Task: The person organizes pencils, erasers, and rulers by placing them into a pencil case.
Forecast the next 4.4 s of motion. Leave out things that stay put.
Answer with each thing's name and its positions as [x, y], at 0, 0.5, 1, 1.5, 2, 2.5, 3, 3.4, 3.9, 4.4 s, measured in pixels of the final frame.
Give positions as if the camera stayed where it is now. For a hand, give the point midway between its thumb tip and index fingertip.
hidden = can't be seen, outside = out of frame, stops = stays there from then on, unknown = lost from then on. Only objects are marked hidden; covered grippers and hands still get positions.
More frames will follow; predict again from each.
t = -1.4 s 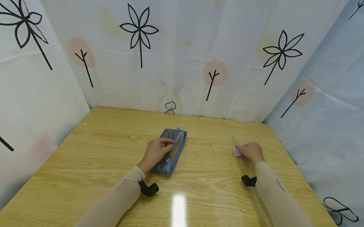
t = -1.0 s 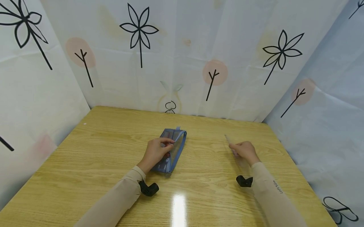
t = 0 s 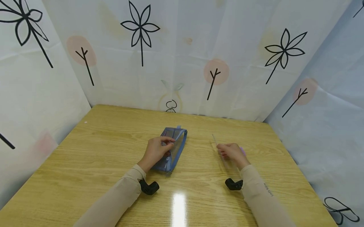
clear plastic ruler: [219, 150] [211, 150] [202, 150] [194, 150] [188, 150] [184, 149] [180, 148] [177, 147] [175, 149] hidden
right hand: [217, 148] [208, 147] [199, 147] [191, 148] [185, 148] [181, 146] [178, 145] [177, 144] [175, 147] [179, 148]

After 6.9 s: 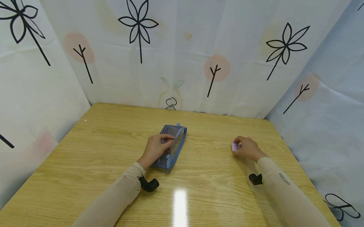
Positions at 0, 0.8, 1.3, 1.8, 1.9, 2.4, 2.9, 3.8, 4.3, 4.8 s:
pale lilac eraser: [234, 147] [227, 144] [220, 143] [213, 142] [211, 143] [206, 145] [200, 147] [188, 147] [182, 144] [176, 147]
right hand: [233, 148] [225, 145] [218, 144] [211, 144] [209, 144] [204, 147] [198, 148] [186, 148] [180, 147] [175, 149]

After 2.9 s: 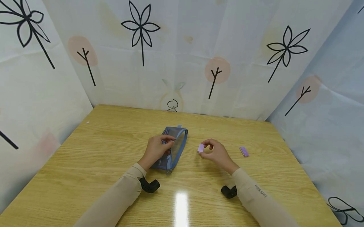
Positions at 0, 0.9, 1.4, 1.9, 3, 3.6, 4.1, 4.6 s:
pale lilac eraser: [201, 148] [189, 148] [183, 146] [178, 149] hidden hidden hidden hidden
right hand: [199, 150] [187, 150] [181, 148] [176, 151] [170, 159] [169, 158] [186, 152] [226, 147]

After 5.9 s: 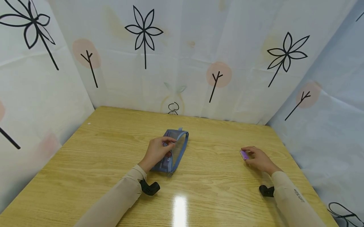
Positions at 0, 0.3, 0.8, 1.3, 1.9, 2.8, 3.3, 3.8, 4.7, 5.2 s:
darker purple eraser: [245, 155] [245, 155] [244, 155] [244, 155] [242, 155] [237, 158] [231, 157] [223, 155] [209, 151] [202, 148]
right hand: [243, 156] [243, 156] [242, 157] [242, 157] [239, 158] [234, 159] [228, 159] [221, 157] [206, 153] [199, 148]

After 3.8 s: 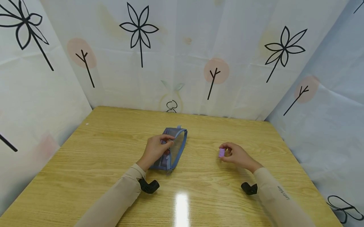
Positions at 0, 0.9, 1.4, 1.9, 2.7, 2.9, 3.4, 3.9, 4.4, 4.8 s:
darker purple eraser: [222, 153] [207, 149] [200, 145] [194, 145] [184, 146] [182, 146] [178, 149] [174, 154] [173, 157] [172, 158]
right hand: [219, 154] [204, 151] [197, 146] [191, 146] [181, 147] [179, 147] [176, 150] [172, 155] [171, 159] [171, 159]

